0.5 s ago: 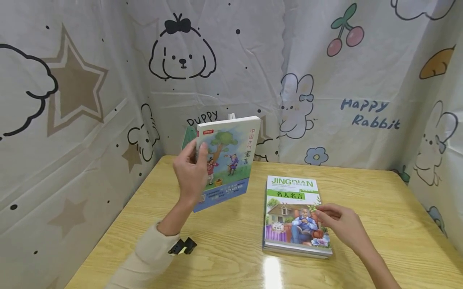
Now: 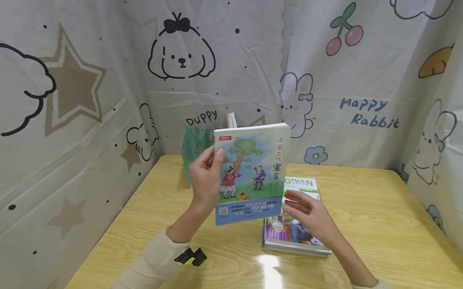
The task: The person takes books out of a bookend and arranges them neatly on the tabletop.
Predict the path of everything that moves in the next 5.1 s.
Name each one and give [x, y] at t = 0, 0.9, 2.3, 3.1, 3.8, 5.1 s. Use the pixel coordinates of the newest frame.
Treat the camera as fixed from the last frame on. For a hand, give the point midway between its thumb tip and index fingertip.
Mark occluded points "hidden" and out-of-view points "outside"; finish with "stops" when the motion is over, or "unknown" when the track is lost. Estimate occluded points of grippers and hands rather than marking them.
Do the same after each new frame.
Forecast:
green and blue fable book: [250, 173] [262, 177] [297, 195] [297, 204] [296, 207] [294, 212]
orange book: [229, 120] [229, 120] [229, 120] [228, 151] [229, 153] [218, 158]
left hand: [219, 147] [229, 149] [223, 146] [227, 143] [226, 145] [202, 140]
right hand: [279, 197] [285, 208] [313, 210] [313, 218] [311, 219] [314, 224]

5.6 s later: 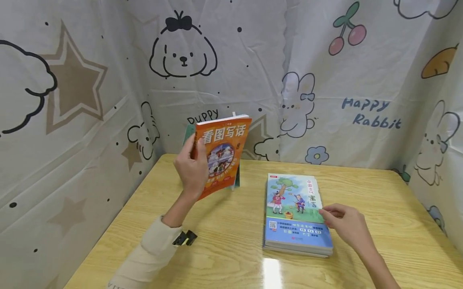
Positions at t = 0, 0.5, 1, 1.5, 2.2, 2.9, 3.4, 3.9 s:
orange book: [221, 157] [240, 169] [256, 176] [260, 178] [282, 183] [298, 198] [299, 202] [299, 204]
light blue storybook: [237, 173] [237, 173] [237, 173] [237, 173] [237, 173] [237, 173] [237, 173] [235, 150]
left hand: [198, 137] [213, 142] [221, 143] [225, 144] [230, 148] [230, 144] stops
right hand: [312, 208] [287, 199] [272, 195] [277, 201] [298, 200] [314, 210] [315, 214] [315, 216]

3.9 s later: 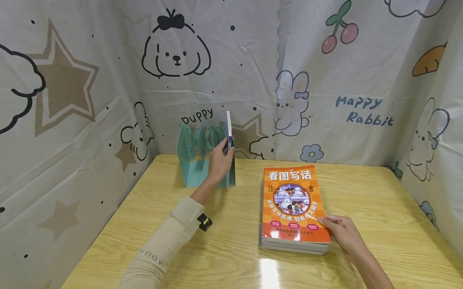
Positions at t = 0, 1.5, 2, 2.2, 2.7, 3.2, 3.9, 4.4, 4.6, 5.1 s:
orange book: [293, 203] [294, 220] [294, 220] [294, 220] [294, 220] [294, 220] [294, 220] hidden hidden hidden
light blue storybook: [229, 149] [231, 156] [256, 168] [260, 172] [266, 173] [278, 183] [292, 190] [293, 198] [293, 201] [291, 204]
left hand: [225, 142] [203, 133] [219, 138] [223, 139] [229, 141] [233, 146] [225, 149] [223, 152] stops
right hand: [310, 214] [308, 203] [280, 190] [277, 191] [291, 205] [296, 205] [310, 205] [311, 210] [311, 213] [311, 214]

